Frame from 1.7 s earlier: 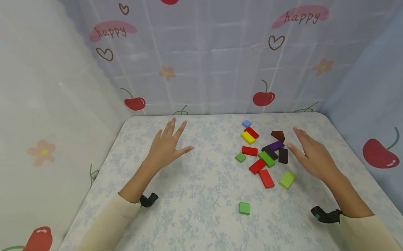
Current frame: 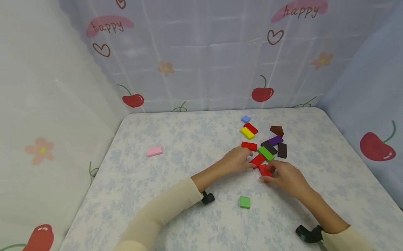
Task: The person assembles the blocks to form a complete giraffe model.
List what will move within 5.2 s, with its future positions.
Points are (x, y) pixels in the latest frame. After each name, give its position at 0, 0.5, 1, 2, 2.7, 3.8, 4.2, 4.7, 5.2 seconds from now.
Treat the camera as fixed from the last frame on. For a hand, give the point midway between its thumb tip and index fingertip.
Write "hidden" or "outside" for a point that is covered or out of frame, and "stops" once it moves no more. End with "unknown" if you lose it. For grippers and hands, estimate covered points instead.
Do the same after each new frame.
red rectangular block: (258, 161) (258, 159) (250, 163) (202, 164) (197, 163) stops
red rectangular block: (266, 172) (265, 172) (264, 173) (223, 172) (214, 172) (205, 172) (200, 171) stops
left hand: (255, 162) (254, 164) (246, 167) (200, 166) (196, 165) (194, 161) stops
right hand: (266, 176) (268, 177) (267, 179) (226, 174) (217, 174) (212, 175) (208, 174) (205, 173) (208, 170)

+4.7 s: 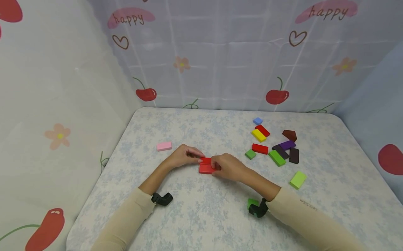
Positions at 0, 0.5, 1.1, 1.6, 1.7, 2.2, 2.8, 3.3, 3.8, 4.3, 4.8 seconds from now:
green rectangular block: (277, 158) (277, 158) (276, 157) (276, 157) (277, 158) (276, 158) (273, 160) (257, 167) (241, 167) (232, 164) (226, 162)
right hand: (215, 173) (218, 169) (255, 161) (281, 162) (282, 163) (281, 164) (278, 164) (263, 169) (247, 168) (238, 165) (233, 164)

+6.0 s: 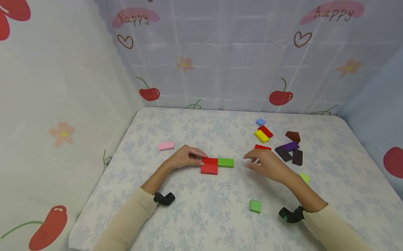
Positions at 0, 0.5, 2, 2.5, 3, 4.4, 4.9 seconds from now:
lime green rectangular block: (304, 178) (304, 178) (294, 184) (283, 178) (258, 178) (230, 173) (228, 172)
right hand: (248, 163) (288, 172) (301, 184) (292, 180) (267, 181) (238, 177) (235, 176)

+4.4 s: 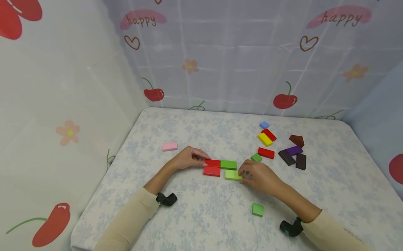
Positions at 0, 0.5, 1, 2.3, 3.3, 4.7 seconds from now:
right hand: (241, 180) (238, 179) (235, 177) (236, 169) (269, 153) (267, 159)

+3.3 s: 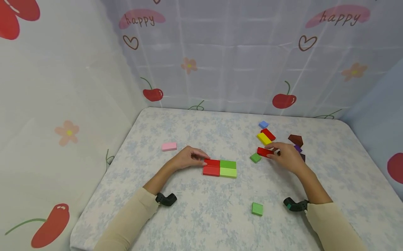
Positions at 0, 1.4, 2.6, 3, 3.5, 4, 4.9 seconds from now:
red rectangular block: (264, 152) (263, 156) (245, 158) (234, 170) (222, 189) (219, 190) (208, 184)
right hand: (268, 153) (266, 159) (248, 162) (237, 175) (225, 194) (222, 196) (212, 192)

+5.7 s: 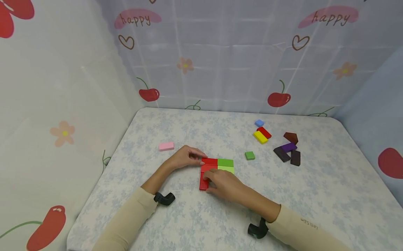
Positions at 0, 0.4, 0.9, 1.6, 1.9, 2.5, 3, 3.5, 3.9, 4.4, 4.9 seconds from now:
yellow rectangular block: (261, 137) (261, 137) (261, 137) (261, 137) (260, 137) (259, 137) (258, 139) (257, 139) (258, 141) (256, 145) (248, 162)
right hand: (207, 188) (213, 184) (235, 168) (264, 141) (263, 140) (262, 140) (260, 140) (259, 142) (260, 143) (258, 148) (250, 168)

